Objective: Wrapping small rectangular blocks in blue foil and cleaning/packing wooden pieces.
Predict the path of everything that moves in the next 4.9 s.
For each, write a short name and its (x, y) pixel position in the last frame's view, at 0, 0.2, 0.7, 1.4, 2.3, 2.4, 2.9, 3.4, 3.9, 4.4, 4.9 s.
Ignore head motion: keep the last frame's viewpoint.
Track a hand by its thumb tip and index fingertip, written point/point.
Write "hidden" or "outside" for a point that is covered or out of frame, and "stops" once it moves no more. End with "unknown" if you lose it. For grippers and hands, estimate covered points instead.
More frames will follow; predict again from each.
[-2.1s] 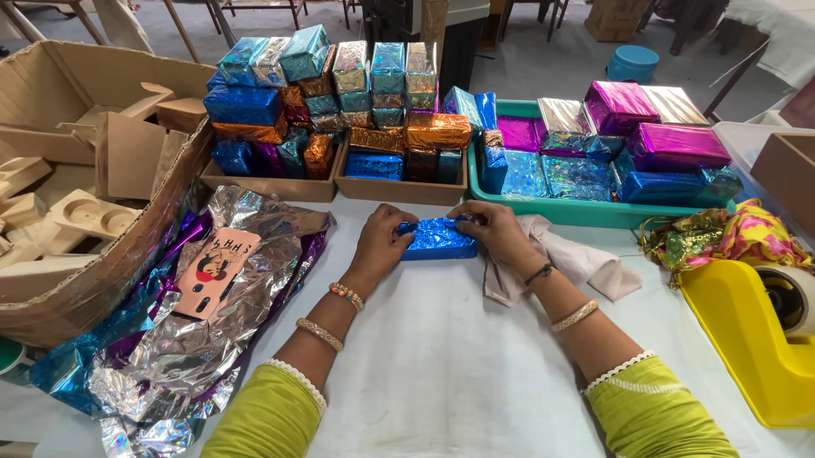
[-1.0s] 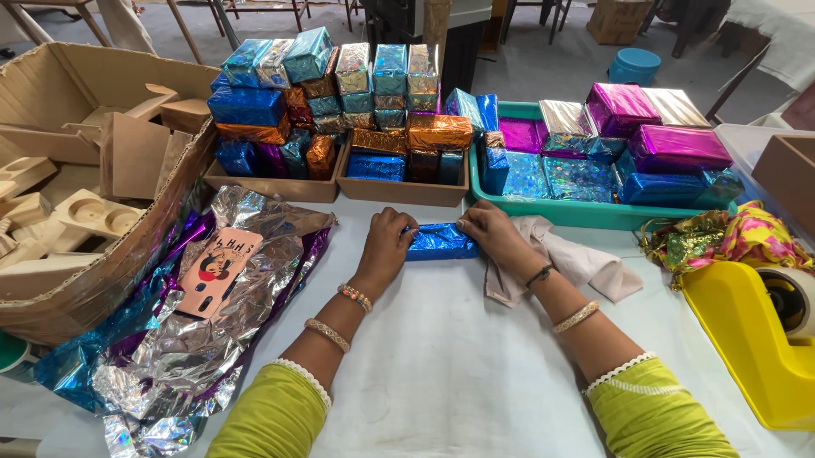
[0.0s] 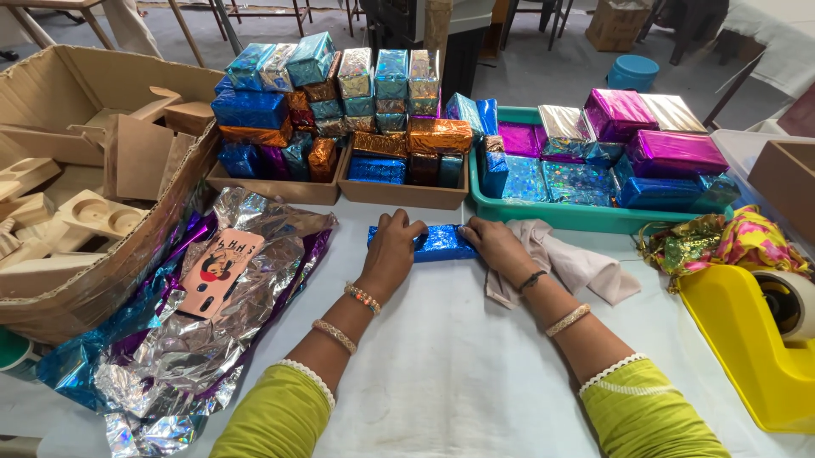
block wrapped in blue foil: (434, 242) (433, 243) (425, 243) (414, 244) (413, 244) (413, 244) (415, 243) (412, 242) (428, 241) (430, 245) (423, 242)
left hand: (408, 241)/(426, 232) (409, 241)/(426, 233) (408, 238)/(424, 232) (398, 237)/(393, 228) (384, 227)/(382, 231) (382, 224)/(376, 232) (381, 234)/(370, 243) (421, 248)/(430, 223) (421, 254)/(428, 233) (418, 260)/(430, 238) (422, 261)/(430, 236)
right hand: (460, 230)/(467, 233) (466, 232)/(474, 229) (438, 238)/(433, 233) (439, 240)/(427, 233) (437, 239)/(426, 228) (438, 238)/(426, 228) (443, 244)/(423, 233) (445, 246)/(435, 237) (454, 233)/(445, 223) (501, 227)/(494, 210) outside

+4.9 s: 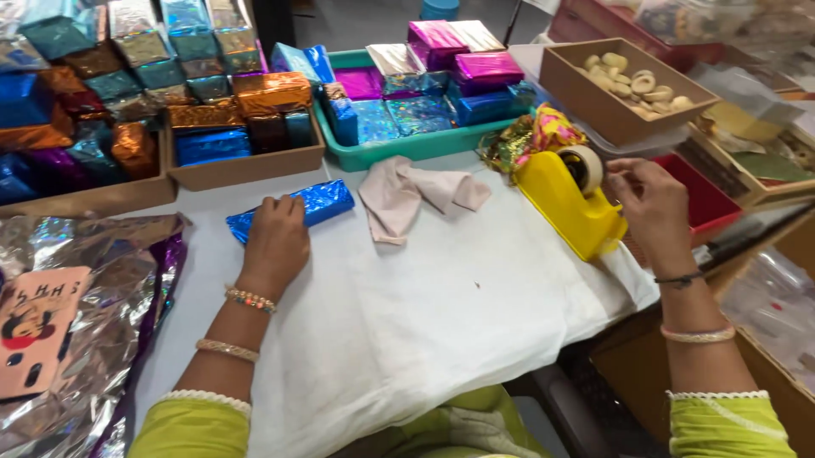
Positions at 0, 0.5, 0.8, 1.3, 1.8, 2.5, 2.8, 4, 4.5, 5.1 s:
piece of clear tape: hidden (605, 197) (607, 193) (619, 194) (627, 214) (622, 252) (514, 215) (302, 193) (312, 194) (315, 192)
right hand: (611, 178)/(611, 165) (617, 196)/(620, 193) (621, 197)/(621, 194) (632, 193)/(641, 182) (638, 211)/(653, 204) (628, 250)/(644, 249) (517, 215)/(529, 203) (306, 189)/(300, 177) (313, 194)/(311, 191) (310, 179)/(312, 175)

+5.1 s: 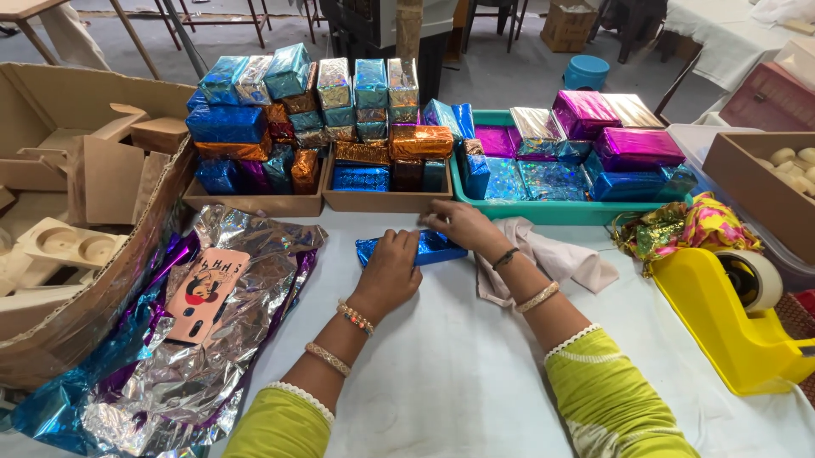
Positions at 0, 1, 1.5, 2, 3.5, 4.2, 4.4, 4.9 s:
block wrapped in blue foil: (415, 248) (397, 204) (406, 228) (401, 238) (403, 240) stops
left hand: (416, 268)/(417, 234) (404, 233)/(369, 209) (421, 238)/(391, 204) (399, 224)/(392, 213) (380, 210)/(378, 197) (383, 216)/(390, 203) (379, 223)/(398, 209) (373, 225)/(402, 209)
right hand: (426, 219)/(427, 215) (426, 226)/(438, 237) (417, 239)/(415, 214) (414, 257)/(409, 225) (404, 225)/(401, 205) (409, 227)/(404, 203) stops

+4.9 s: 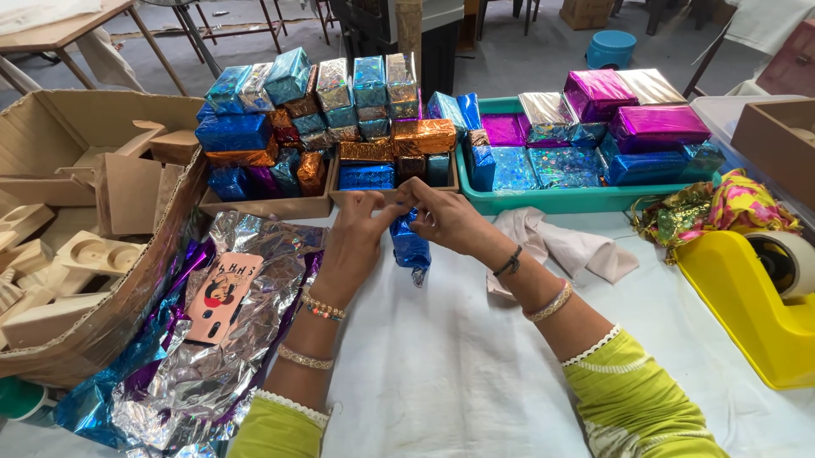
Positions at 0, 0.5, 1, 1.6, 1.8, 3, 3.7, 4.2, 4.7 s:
left hand: (375, 224)/(403, 206) (378, 218)/(390, 201) (386, 211)/(378, 208) (382, 206)/(372, 194) (395, 222)/(379, 217) (406, 238)/(411, 222) stops
right hand: (412, 227)/(405, 195) (413, 228)/(403, 194) (413, 226)/(402, 194) (413, 227)/(402, 195) (412, 228)/(401, 196) (423, 198)/(421, 191) (408, 213)/(411, 193) (414, 207)/(408, 195) (412, 205)/(407, 188)

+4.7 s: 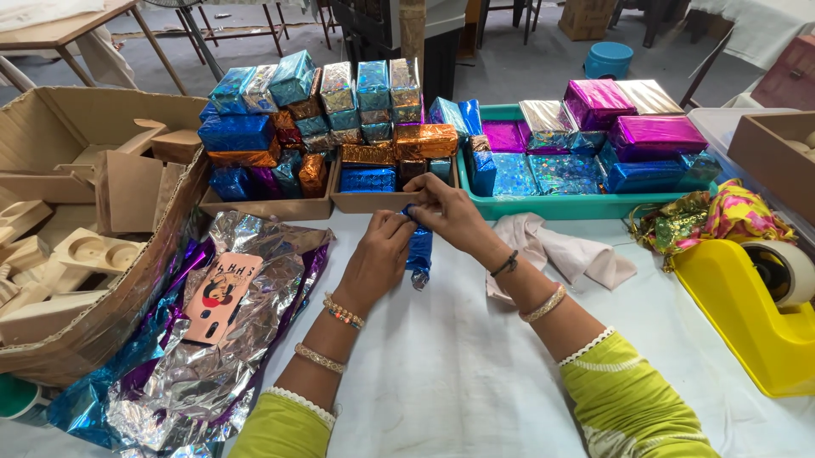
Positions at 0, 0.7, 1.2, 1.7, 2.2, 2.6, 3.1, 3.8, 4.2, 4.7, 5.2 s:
piece of clear tape: hidden hidden hidden hidden hidden hidden hidden hidden (813, 303) outside outside
left hand: (404, 243)/(415, 225) (404, 240)/(412, 224) (403, 230)/(406, 201) (409, 236)/(409, 213) (408, 239)/(416, 223) stops
right hand: (414, 208)/(411, 191) (418, 230)/(407, 200) (421, 235)/(405, 199) (418, 237)/(406, 203) (430, 192)/(434, 170) (453, 187)/(463, 160) (776, 254)/(794, 254) outside outside outside outside

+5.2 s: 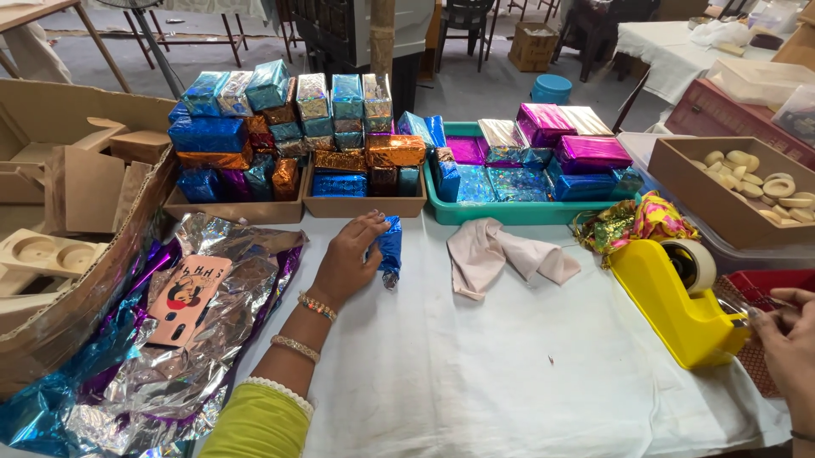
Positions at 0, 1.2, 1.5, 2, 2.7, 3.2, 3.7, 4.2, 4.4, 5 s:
piece of clear tape: (736, 309) (745, 332) (738, 344) (641, 293) (387, 216) (383, 218) (387, 219) (390, 220) hidden hidden
left hand: (375, 245)/(388, 224) (376, 245)/(388, 223) (377, 247)/(389, 223) (375, 246)/(382, 219) (374, 246)/(381, 226) (375, 245)/(377, 227) (375, 246)/(380, 213) (375, 246)/(378, 222) (377, 248)/(372, 213) (388, 247)/(380, 204)
right hand: (757, 308)/(777, 302) (753, 344)/(753, 347) (749, 351)/(749, 354) (635, 295)/(643, 289) (389, 212)/(396, 214) (386, 222)/(400, 217) (388, 219)/(398, 215) (397, 214)/(398, 211) stops

